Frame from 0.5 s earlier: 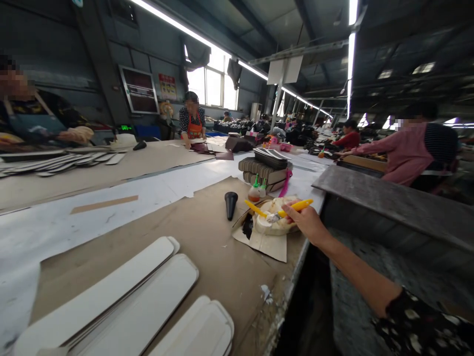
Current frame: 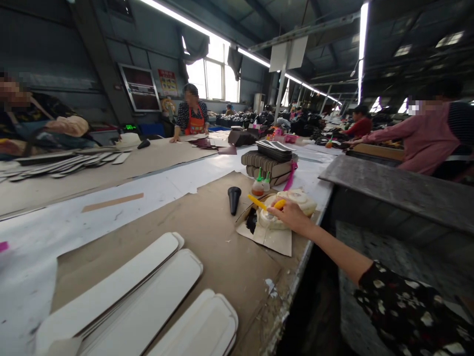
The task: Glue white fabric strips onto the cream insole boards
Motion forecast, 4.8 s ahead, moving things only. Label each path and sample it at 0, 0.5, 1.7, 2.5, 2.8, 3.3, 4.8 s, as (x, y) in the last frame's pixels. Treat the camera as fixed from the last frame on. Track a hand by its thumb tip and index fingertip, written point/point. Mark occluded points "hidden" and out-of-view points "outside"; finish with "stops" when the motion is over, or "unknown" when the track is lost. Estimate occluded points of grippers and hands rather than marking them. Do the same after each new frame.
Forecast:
yellow-handled glue brush: (277, 206) (228, 251) (177, 278) outside outside (128, 294) (195, 258)
white fabric strip: hidden hidden hidden hidden outside outside (121, 338)
right hand: (265, 206)/(269, 208) (220, 246)/(226, 251) (165, 281)/(168, 282) outside outside (87, 334)/(125, 323) (187, 267)/(194, 266)

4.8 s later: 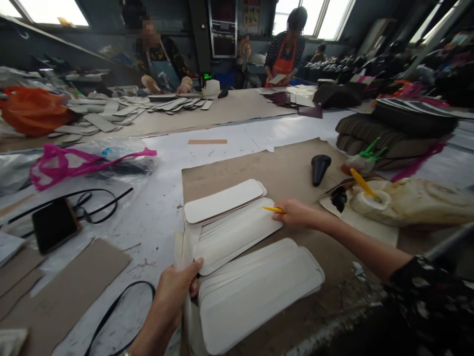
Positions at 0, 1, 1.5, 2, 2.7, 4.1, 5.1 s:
yellow-handled glue brush: (283, 212) (289, 211) (312, 207) (329, 261) (252, 229) (250, 285) (283, 219)
bundle of white fabric strips: (185, 272) (189, 266) (167, 289) outside (180, 282) (177, 270) (181, 279)
cream insole board: (238, 238) (238, 238) (248, 248) (267, 294) (258, 296) stops
white fabric strip: (238, 240) (240, 239) (248, 249) (267, 296) (258, 296) stops
left hand: (207, 258)/(193, 281) (210, 256)/(193, 287) (189, 276)/(164, 324) (204, 332)/(191, 349) (199, 263)/(192, 272) (197, 254)/(184, 274) (198, 256)/(203, 262)
right hand: (276, 216)/(279, 217) (281, 211)/(285, 217) (290, 215)/(304, 219) (304, 269)/(323, 274) (243, 217)/(241, 231) (222, 302)/(222, 277) (278, 206)/(274, 217)

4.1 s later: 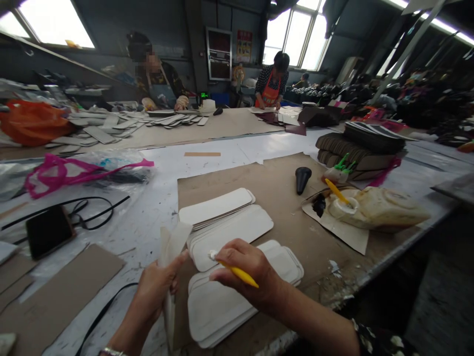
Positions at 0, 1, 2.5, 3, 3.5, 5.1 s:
yellow-handled glue brush: (234, 269) (265, 219) (287, 205) (217, 238) (214, 239) (275, 210)
bundle of white fabric strips: (171, 267) (175, 276) (146, 342) (195, 298) (197, 289) hidden
white fabric strip: hidden hidden (294, 228) (250, 242) (250, 241) (233, 237)
left hand: (190, 253)/(177, 272) (191, 255)/(195, 261) (177, 337)/outside (194, 285)/(204, 268) (188, 281)/(204, 263) unknown
right hand: (210, 280)/(211, 265) (259, 207)/(258, 219) (258, 216)/(272, 221) (213, 247)/(220, 250) (211, 246)/(217, 248) (271, 213)/(274, 213)

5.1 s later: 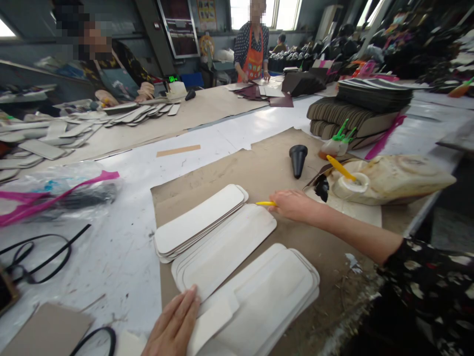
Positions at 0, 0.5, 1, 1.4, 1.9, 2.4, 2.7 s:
yellow-handled glue brush: (273, 205) (278, 202) (302, 203) (340, 261) (337, 285) (322, 271) (273, 266)
bundle of white fabric strips: hidden (200, 327) outside outside outside outside outside
cream insole board: (228, 252) (228, 253) (221, 261) (230, 355) outside (255, 338) (251, 338)
white fabric strip: (228, 249) (228, 253) (220, 266) outside outside (257, 351) (253, 350)
right hand: (269, 210)/(272, 209) (263, 214)/(274, 216) (272, 219)/(290, 213) (315, 295)/(314, 266) (313, 297)/(325, 290) (302, 277)/(311, 284) (261, 263)/(259, 261)

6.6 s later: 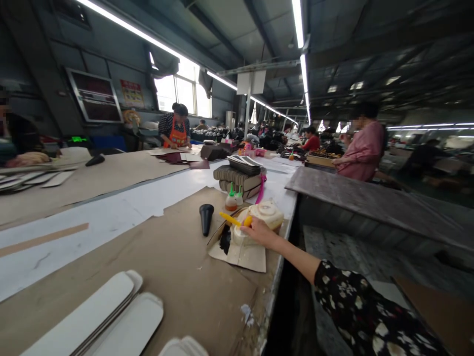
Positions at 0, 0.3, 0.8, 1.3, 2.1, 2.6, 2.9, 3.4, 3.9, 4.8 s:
yellow-handled glue brush: (246, 223) (250, 221) (265, 219) (224, 261) outside (123, 350) (158, 310) outside (140, 333) outside
right hand: (243, 227)/(245, 227) (247, 222)/(247, 223) (255, 217)/(256, 223) unknown

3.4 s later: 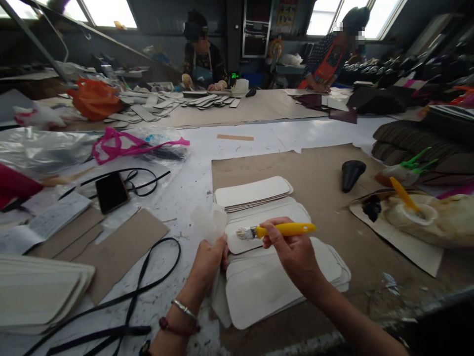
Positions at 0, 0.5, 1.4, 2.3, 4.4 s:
yellow-handled glue brush: (276, 230) (318, 220) (326, 235) (356, 268) (352, 196)
bundle of white fabric strips: (215, 252) (216, 252) (218, 244) (211, 283) (238, 292)
left hand: (228, 235)/(225, 258) (229, 235)/(227, 257) (231, 235)/(227, 258) (235, 257)/(233, 269) (270, 301)/(251, 310)
right hand: (269, 225)/(265, 227) (311, 216)/(309, 217) (314, 233)/(308, 228) (334, 266)/(315, 257) (319, 201)/(325, 217)

